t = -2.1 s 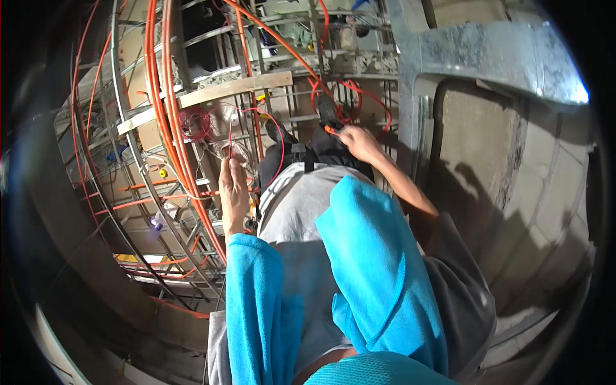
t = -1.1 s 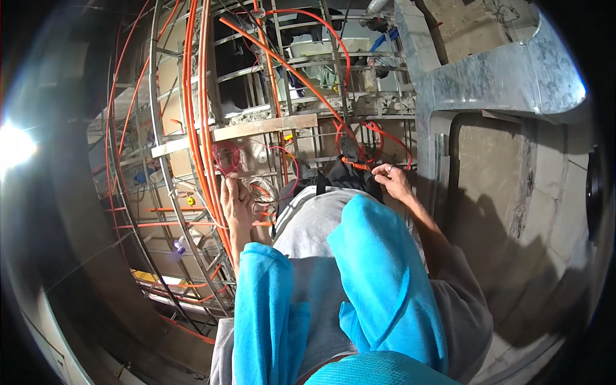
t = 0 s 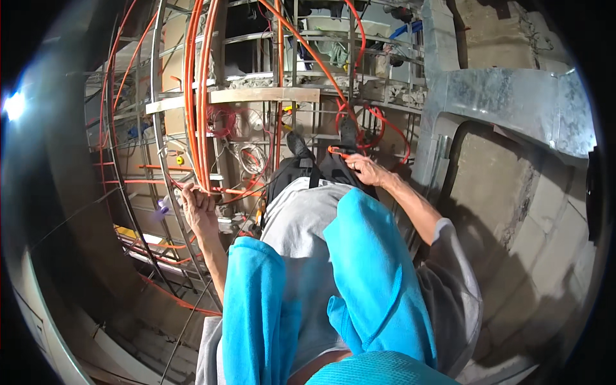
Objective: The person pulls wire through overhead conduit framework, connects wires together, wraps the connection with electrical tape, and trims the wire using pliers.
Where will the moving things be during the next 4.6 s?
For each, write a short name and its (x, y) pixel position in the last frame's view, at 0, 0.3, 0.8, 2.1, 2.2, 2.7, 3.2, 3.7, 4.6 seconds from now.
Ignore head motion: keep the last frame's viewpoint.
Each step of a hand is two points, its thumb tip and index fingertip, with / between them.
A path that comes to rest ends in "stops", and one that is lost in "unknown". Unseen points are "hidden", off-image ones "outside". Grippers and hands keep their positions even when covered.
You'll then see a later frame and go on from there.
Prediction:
red wire joined to black pull wire: (180, 187) (185, 181) (189, 170) (233, 131) (246, 127) (294, 130) (305, 156) (302, 163) (263, 163)
roll of black electrical tape: hidden hidden hidden (387, 169) (389, 162) (375, 152) (329, 173) (320, 174) (297, 170)
left hand: (185, 191)/(192, 184) (190, 187)/(198, 183) (189, 178)/(198, 174) (236, 143)/(242, 141) (249, 140)/(254, 137) (296, 143)/(298, 140) (328, 176)/(314, 158) (327, 177)/(315, 165) (292, 169)/(284, 154)
right hand: (352, 170)/(345, 165) (353, 180)/(347, 173) (337, 184)/(332, 176) (396, 168)/(391, 166) (402, 165)/(393, 159) (396, 155)/(388, 141) (333, 188)/(330, 167) (330, 192)/(322, 166) (307, 184)/(295, 163)

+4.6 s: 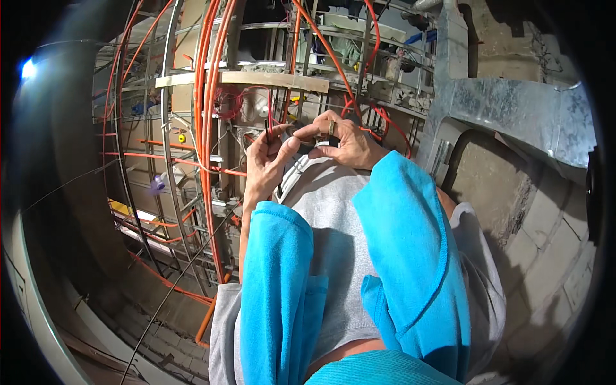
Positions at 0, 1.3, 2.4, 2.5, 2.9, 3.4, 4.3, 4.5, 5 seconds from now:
red wire joined to black pull wire: (269, 133) (284, 129) (289, 129) (290, 130) (273, 125) (270, 113) (271, 110) (272, 108) (263, 106)
roll of black electrical tape: (301, 142) (315, 129) (301, 133) (301, 134) (325, 129) (299, 123) (272, 97) (274, 96) (296, 108)
left hand: (297, 140)/(290, 128) (308, 140)/(300, 128) (295, 142)/(288, 134) (295, 143)/(288, 135) (285, 127)/(282, 122) (268, 123)/(275, 118) (271, 127)/(272, 115) (274, 125)/(274, 113) (261, 116)/(264, 109)
right hand: (310, 158)/(301, 136) (320, 145)/(319, 126) (308, 147)/(302, 121) (306, 141)/(302, 121) (318, 129)/(315, 123) (296, 122)/(295, 118) (279, 87)/(281, 80) (280, 85)/(283, 81) (298, 92)/(297, 90)

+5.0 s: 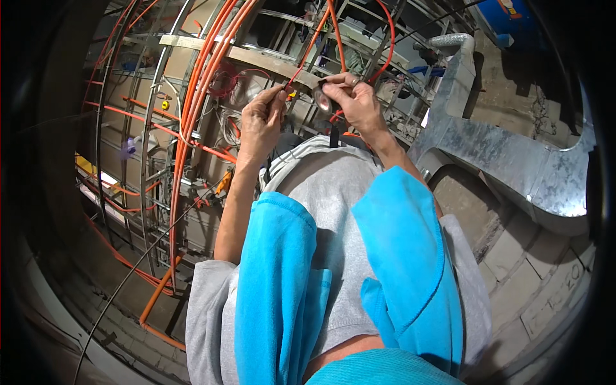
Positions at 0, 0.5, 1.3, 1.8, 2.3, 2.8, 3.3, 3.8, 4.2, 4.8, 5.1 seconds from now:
red wire joined to black pull wire: (288, 86) (297, 94) (299, 102) (297, 105) (293, 104) (297, 113) (293, 130) (281, 112) (280, 104) stops
roll of black electrical tape: (322, 98) (309, 112) (308, 121) (302, 125) (301, 118) (307, 118) (282, 116) (286, 125) (285, 117) (290, 112) (291, 114)
left hand: (284, 95)/(287, 89) (291, 102)/(291, 97) (292, 113)/(294, 106) (290, 119)/(290, 106) (288, 115)/(288, 105) (289, 121)/(292, 114) (288, 138)/(288, 137) (272, 121)/(275, 116) (275, 116)/(277, 108) stops
right hand: (331, 83)/(328, 81) (305, 103)/(307, 99) (302, 105)/(307, 105) (302, 105)/(302, 107) (299, 110)/(298, 103) (302, 119)/(294, 107) (307, 115)/(282, 112) (298, 145)/(292, 125) (291, 132)/(293, 106) (287, 111)/(283, 100) (286, 110)/(279, 104)

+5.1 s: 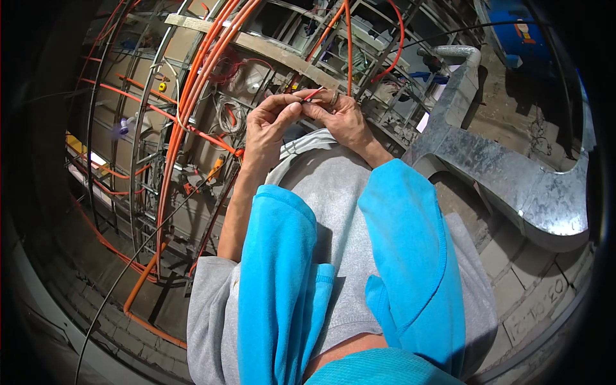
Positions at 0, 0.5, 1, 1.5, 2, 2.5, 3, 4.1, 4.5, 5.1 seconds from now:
red wire joined to black pull wire: (304, 100) (298, 102) (303, 122) (295, 91) (314, 79) (334, 53) (378, 92) (269, 47) (278, 49) (302, 64)
roll of black electrical tape: (310, 110) (303, 112) (299, 109) (299, 102) (320, 91) (342, 71) (380, 110) hidden hidden hidden
left hand: (296, 105)/(301, 101) (292, 111)/(289, 99) (295, 124)/(289, 116) (288, 98)/(287, 83) (310, 82)/(314, 83) (336, 59)/(332, 65) (383, 95)/(376, 97) (266, 53)/(267, 48) (280, 56)/(281, 52) (304, 70)/(303, 67)
right hand: (306, 105)/(299, 98) (305, 106)/(297, 99) (316, 113)/(299, 102) (298, 113)/(310, 99) (317, 93)/(322, 88) (339, 65)/(339, 55) (378, 100)/(383, 100) (348, 161)/(346, 149) (341, 157)/(340, 148) (348, 158)/(346, 152)

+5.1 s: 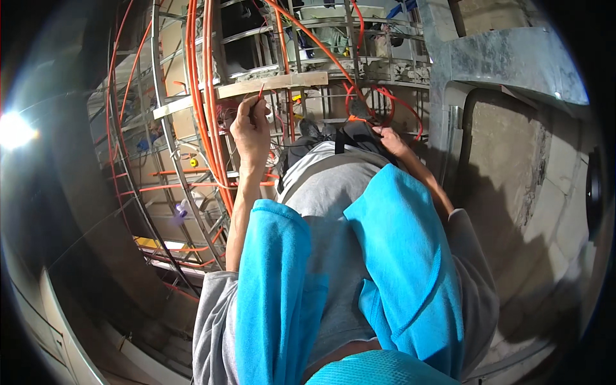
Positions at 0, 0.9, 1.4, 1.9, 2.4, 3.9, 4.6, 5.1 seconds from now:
red wire joined to black pull wire: (259, 99) (257, 107) (284, 113) (297, 102) (296, 78) (255, 87) (251, 83) (249, 81)
red-handled pliers: hidden hidden hidden (381, 118) (402, 82) (311, 80) (306, 77) (306, 75)
left hand: (263, 103)/(262, 100) (267, 106)/(269, 104) (285, 118)/(290, 110) (300, 109)/(302, 112) (298, 88)/(304, 90) (254, 100)/(260, 86) (248, 95)/(254, 84) (246, 88)/(256, 82)
right hand: (371, 138)/(367, 133) (375, 132)/(374, 129) (368, 128)/(371, 128) (391, 122)/(394, 117) (391, 104)/(378, 104) (340, 95)/(317, 71) (339, 93)/(311, 69) (341, 90)/(313, 65)

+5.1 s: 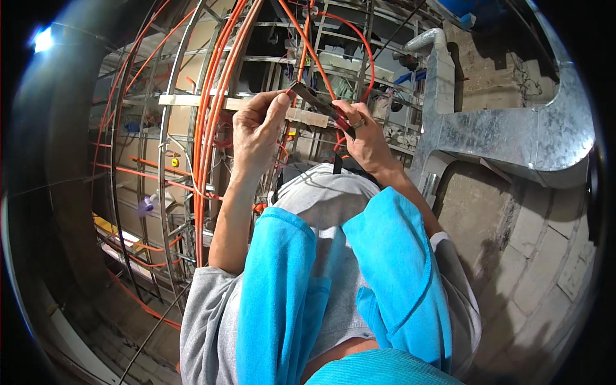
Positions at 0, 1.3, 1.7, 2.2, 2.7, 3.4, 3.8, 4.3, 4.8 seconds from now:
red wire joined to black pull wire: (289, 93) (293, 77) (290, 103) (288, 112) (292, 113) (290, 114) (289, 112) (287, 115) (289, 120)
red-handled pliers: (325, 108) (338, 108) (344, 118) (334, 119) (331, 123) (328, 121) (327, 122) (325, 125) (326, 129)
left hand: (285, 97)/(292, 97) (311, 77)/(291, 83) (309, 104)/(292, 112) (304, 116)/(291, 118) (304, 121)/(292, 118) (297, 122)/(290, 118) (294, 123)/(289, 120) (291, 123)/(288, 119) (291, 129)/(289, 127)
right hand: (348, 129)/(336, 101) (356, 135)/(352, 104) (353, 141)/(347, 126) (351, 142)/(335, 118) (350, 142)/(328, 113) (354, 137)/(330, 112) (361, 140)/(333, 113) (344, 145)/(326, 115) (359, 143)/(330, 119)

